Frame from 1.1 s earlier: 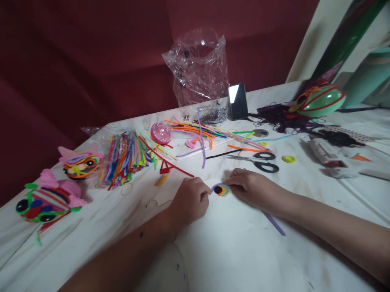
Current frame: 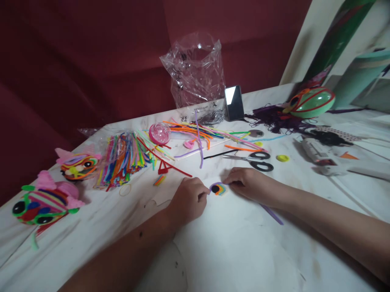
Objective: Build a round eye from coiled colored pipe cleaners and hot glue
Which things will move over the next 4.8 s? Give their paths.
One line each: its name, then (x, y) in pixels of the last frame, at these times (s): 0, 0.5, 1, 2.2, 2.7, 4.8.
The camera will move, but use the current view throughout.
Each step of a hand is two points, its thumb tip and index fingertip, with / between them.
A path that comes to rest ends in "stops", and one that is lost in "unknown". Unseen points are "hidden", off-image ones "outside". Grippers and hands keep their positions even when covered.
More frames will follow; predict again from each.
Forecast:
long purple pipe cleaner: (264, 207) (262, 206) (260, 206) (264, 215) (273, 176) (243, 145)
white hot glue gun: (318, 153) (318, 153) (318, 153) (318, 153) (318, 153) (263, 165)
left hand: (201, 193)/(210, 195) (201, 193)/(210, 195) (202, 193)/(210, 195) (202, 193)/(210, 196) (200, 193)/(206, 195) (239, 248)/(228, 231)
right hand: (233, 183)/(222, 187) (234, 185)/(225, 189) (233, 186)/(223, 190) (231, 184)/(226, 186) (253, 153)/(243, 153) (259, 182)/(268, 194)

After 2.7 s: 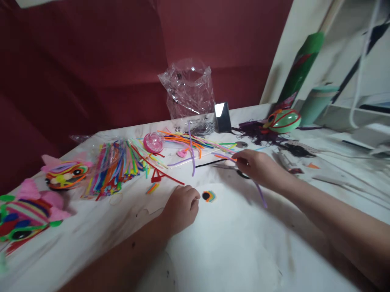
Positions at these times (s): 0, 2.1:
long purple pipe cleaner: (255, 182) (230, 155)
white hot glue gun: (289, 164) (247, 172)
left hand: (193, 200)/(198, 202) (228, 251)/(219, 236)
right hand: (239, 162)/(231, 162) (244, 188)/(252, 199)

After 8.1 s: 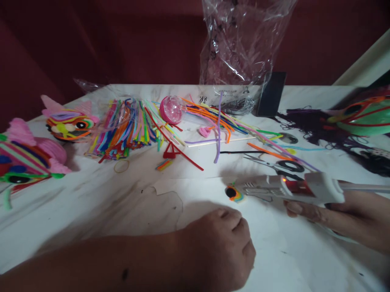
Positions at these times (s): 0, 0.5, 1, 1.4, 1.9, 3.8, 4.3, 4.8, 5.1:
white hot glue gun: (292, 188) (285, 190) (289, 189) (292, 188) (291, 188) (284, 195) (291, 189) (297, 184) (292, 186)
left hand: (246, 258)/(242, 245) (246, 259)/(242, 243) (247, 259)/(242, 245) (251, 263)/(243, 245) (254, 264)/(244, 244) (253, 263)/(244, 244) (245, 258)/(242, 243) (250, 261)/(242, 244) (252, 263)/(243, 244)
right hand: (295, 210)/(287, 207) (286, 211)/(282, 212) unknown

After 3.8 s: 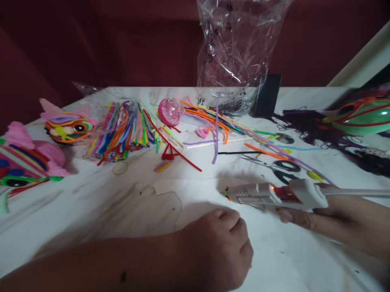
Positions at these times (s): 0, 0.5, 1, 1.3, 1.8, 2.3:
white hot glue gun: (280, 195) (287, 189) (293, 184) (288, 185) (282, 187) (289, 185)
left hand: (251, 263)/(242, 245) (243, 259)/(240, 243) (248, 261)/(240, 245) (250, 263)/(241, 244) stops

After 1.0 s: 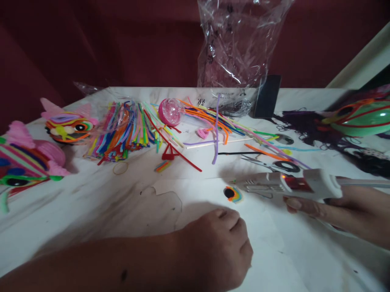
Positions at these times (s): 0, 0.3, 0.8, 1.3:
white hot glue gun: (292, 184) (287, 186) (282, 187) (289, 186)
right hand: (291, 206)/(288, 209) (287, 207)/(289, 213) (282, 205)/(280, 211) (287, 205)/(288, 208)

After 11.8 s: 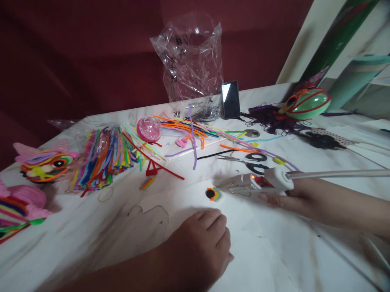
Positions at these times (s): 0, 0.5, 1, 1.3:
white hot glue gun: hidden (272, 188) (332, 166) (321, 156)
left hand: (233, 255)/(229, 237) (233, 254)/(228, 238) (233, 254)/(230, 238) (229, 248)/(230, 236)

